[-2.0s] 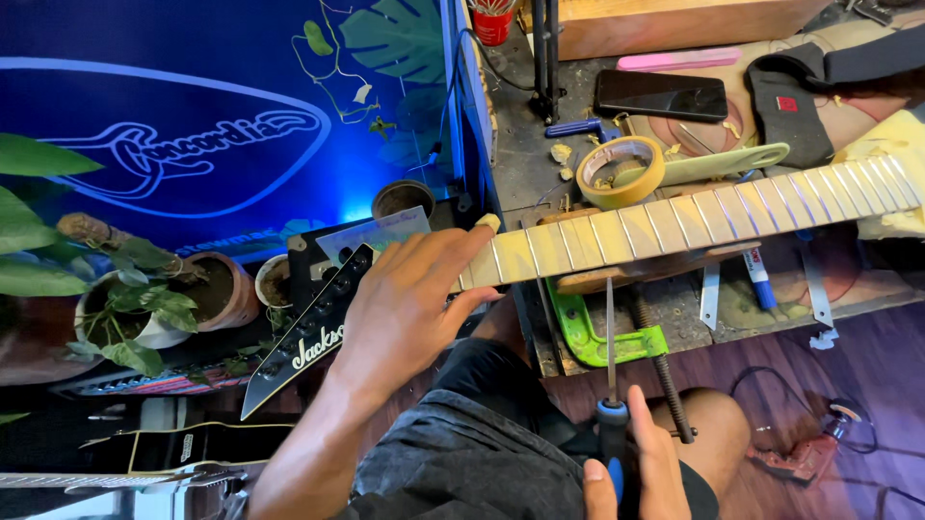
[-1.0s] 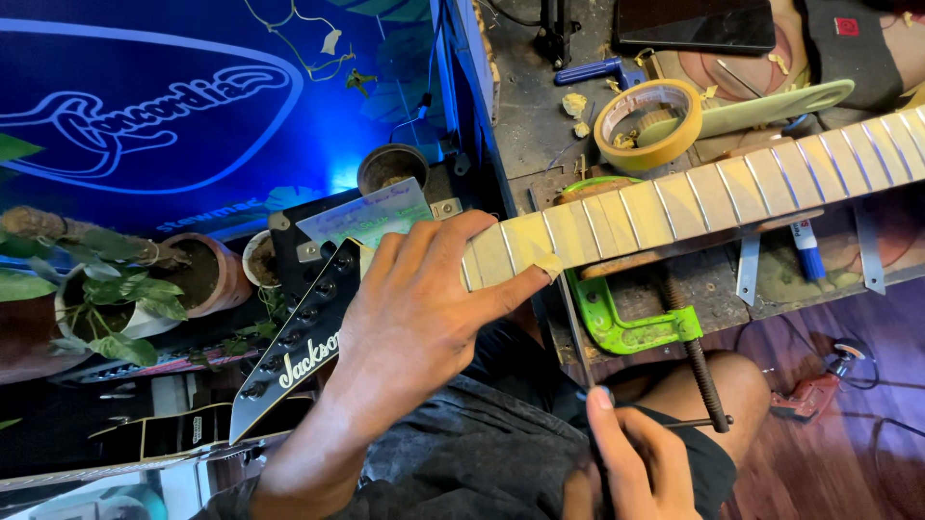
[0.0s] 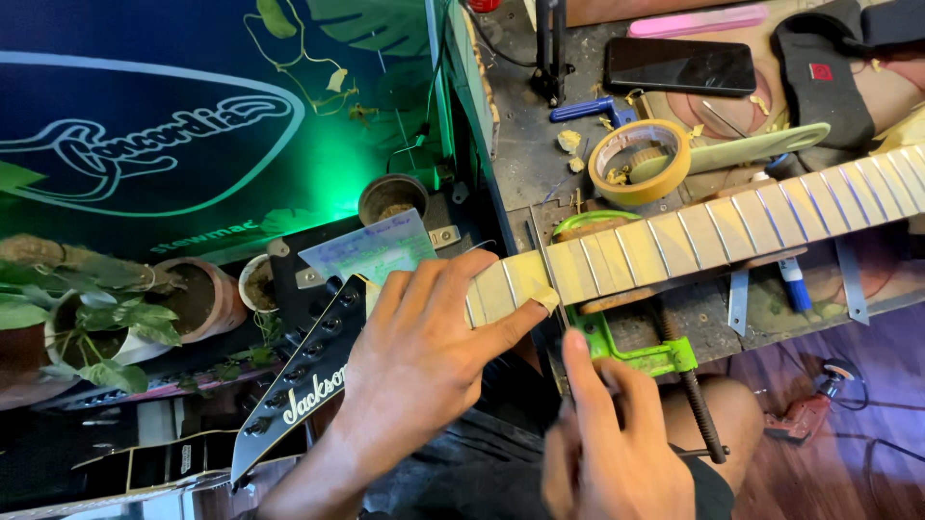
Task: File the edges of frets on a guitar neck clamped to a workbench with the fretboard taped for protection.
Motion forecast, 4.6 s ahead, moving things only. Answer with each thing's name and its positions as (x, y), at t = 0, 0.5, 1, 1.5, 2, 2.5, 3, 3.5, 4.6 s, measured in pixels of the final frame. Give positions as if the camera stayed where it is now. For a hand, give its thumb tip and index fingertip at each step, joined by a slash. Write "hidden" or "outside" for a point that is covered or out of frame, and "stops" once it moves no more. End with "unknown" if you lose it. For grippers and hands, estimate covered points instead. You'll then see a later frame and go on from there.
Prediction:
fret file with blue and black handle: (564, 321) (585, 396) (590, 410) (605, 399) (584, 406) (565, 339) (555, 312) (566, 316) (589, 428)
right hand: (585, 441)/(577, 355) (592, 459)/(575, 402) (581, 454)/(579, 409) (620, 477)/(627, 419) (609, 484)/(589, 423) (579, 428)/(574, 370) (576, 422)/(568, 347) (586, 427)/(586, 343) (602, 490)/(601, 439)

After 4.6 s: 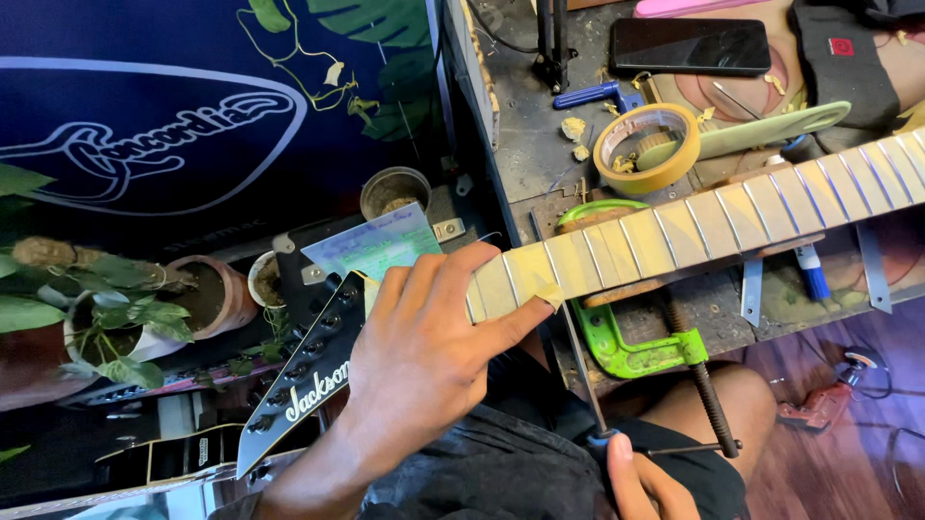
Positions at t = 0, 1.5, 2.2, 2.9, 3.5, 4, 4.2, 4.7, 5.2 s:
fret file with blue and black handle: (597, 412) (556, 294) (585, 379) (597, 411) (567, 300) (586, 402) (599, 402) (604, 403) (626, 368)
left hand: (468, 331)/(543, 297) (467, 337)/(539, 291) (464, 341)/(539, 308) (463, 344)/(544, 305) (459, 344)/(541, 299) (470, 332)/(539, 305) (473, 331)/(549, 299) (476, 334)/(552, 294) (486, 331)/(540, 306)
right hand: (611, 474)/(609, 423) (582, 393)/(568, 325) (618, 469)/(585, 405) (610, 475)/(609, 421) (592, 403)/(596, 326) (611, 481)/(610, 414) (624, 492)/(612, 426) (607, 464)/(615, 411) (635, 457)/(652, 382)

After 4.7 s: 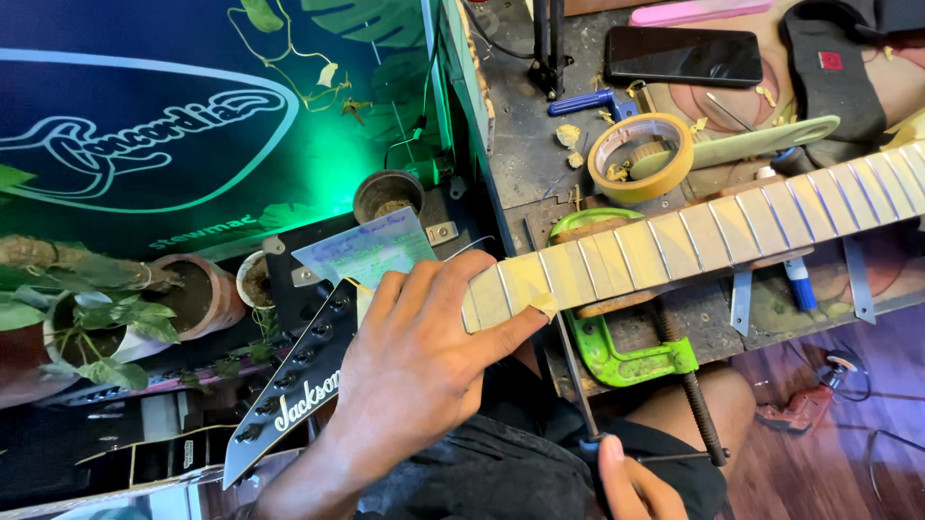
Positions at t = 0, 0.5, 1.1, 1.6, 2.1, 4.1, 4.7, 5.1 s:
fret file with blue and black handle: (588, 416) (610, 382) (577, 378) (586, 416) (563, 343) (587, 423) (586, 413) (580, 380)
right hand: (590, 478)/(599, 425) (617, 472)/(635, 396) (599, 465)/(590, 394) (599, 499)/(612, 432) (585, 464)/(578, 382) (615, 502)/(621, 432) (609, 493)/(609, 416) (620, 462)/(626, 390)

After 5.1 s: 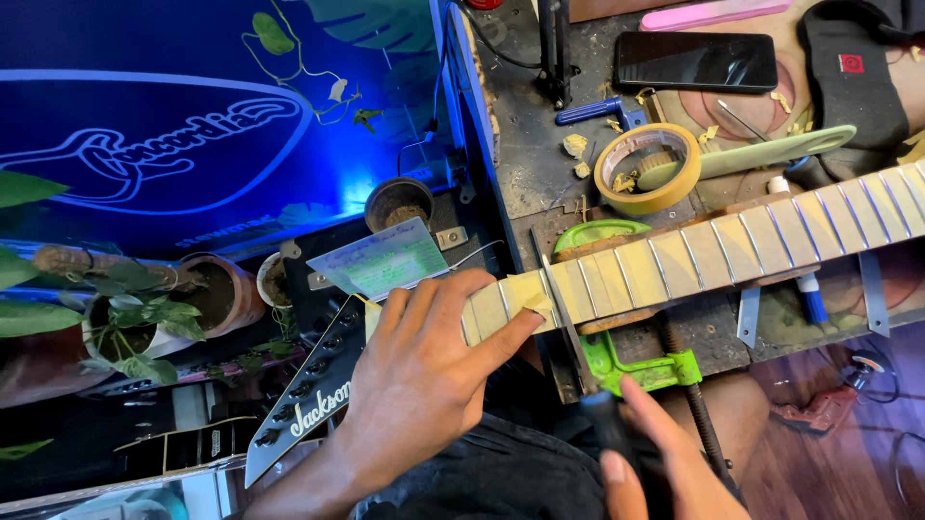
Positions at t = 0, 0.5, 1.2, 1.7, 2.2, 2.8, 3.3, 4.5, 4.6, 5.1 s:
fret file with blue and black handle: (585, 376) (570, 347) (579, 404) (564, 366) (580, 432) (571, 373) (576, 403) (576, 419) (584, 432) (582, 434)
left hand: (468, 355)/(529, 312) (457, 348)/(529, 311) (464, 353)/(541, 334) (461, 357)/(527, 323) (456, 344)/(534, 327) (454, 347)/(531, 333) (456, 350)/(530, 335) (455, 351)/(525, 332) (460, 346)/(529, 327) (464, 343)/(530, 320)
right hand: (623, 455)/(630, 386) (600, 434)/(597, 367) (589, 463)/(595, 400) (582, 450)/(585, 377) (598, 500)/(602, 434) (590, 451)/(593, 395) (594, 480)/(600, 419) (600, 506)/(585, 441) (613, 514)/(587, 451) (604, 516)/(578, 441)

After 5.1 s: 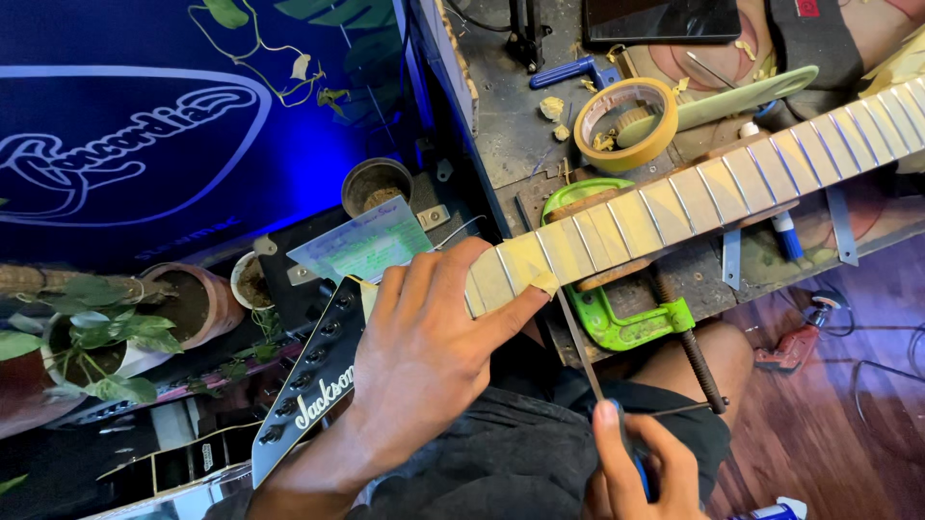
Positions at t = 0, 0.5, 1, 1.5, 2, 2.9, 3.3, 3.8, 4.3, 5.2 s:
fret file with blue and black handle: (596, 387) (580, 365) (587, 358) (577, 365) (586, 358) (581, 344) (589, 365) (571, 307) (575, 327) (593, 360)
left hand: (472, 311)/(538, 279) (461, 329)/(536, 290) (468, 318)/(540, 280) (470, 323)/(532, 285) (463, 322)/(540, 279) (461, 314)/(539, 278) (462, 319)/(538, 279) (462, 320)/(540, 276) (464, 320)/(537, 276) (463, 313)/(537, 273)
right hand: (625, 462)/(594, 393) (605, 450)/(583, 395) (607, 430)/(604, 377) (596, 437)/(596, 380) (610, 432)/(606, 376) (609, 408)/(609, 354) (622, 448)/(606, 386) (593, 388)/(596, 326) (596, 411)/(596, 344) (611, 432)/(605, 367)

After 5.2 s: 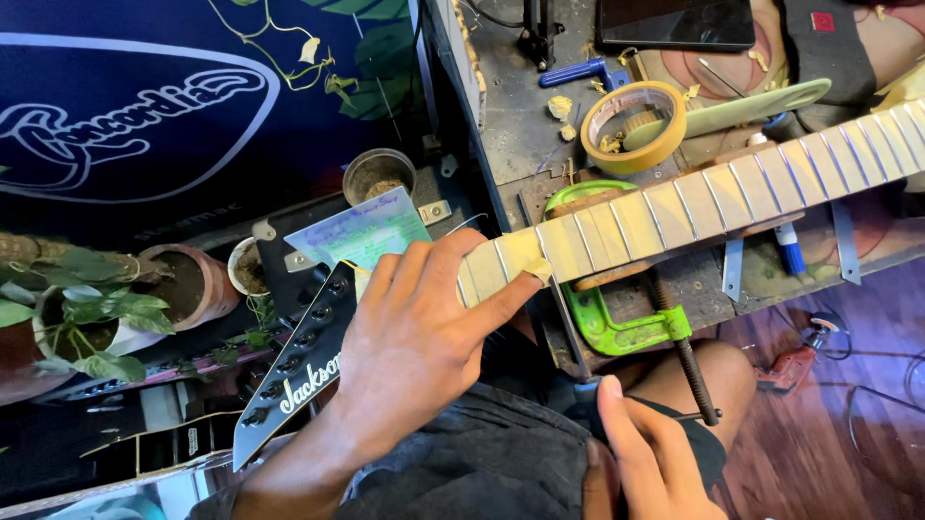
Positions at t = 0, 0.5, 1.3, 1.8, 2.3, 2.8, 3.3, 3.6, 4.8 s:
fret file with blue and black handle: (582, 365) (582, 357) (568, 350) (565, 324) (561, 351) (558, 310) (565, 326) (557, 303) (571, 338)
left hand: (454, 311)/(530, 274) (456, 318)/(532, 273) (455, 322)/(527, 283) (453, 322)/(532, 279) (477, 308)/(524, 286) (452, 322)/(529, 281) (462, 316)/(528, 277) (459, 324)/(530, 279) (454, 320)/(539, 286)
right hand: (597, 440)/(594, 373) (609, 415)/(579, 370) (601, 432)/(571, 376) (589, 412)/(569, 356) (591, 427)/(566, 375) (589, 395)/(566, 339) (579, 417)/(568, 353) (579, 382)/(567, 322) (587, 420)/(584, 361)

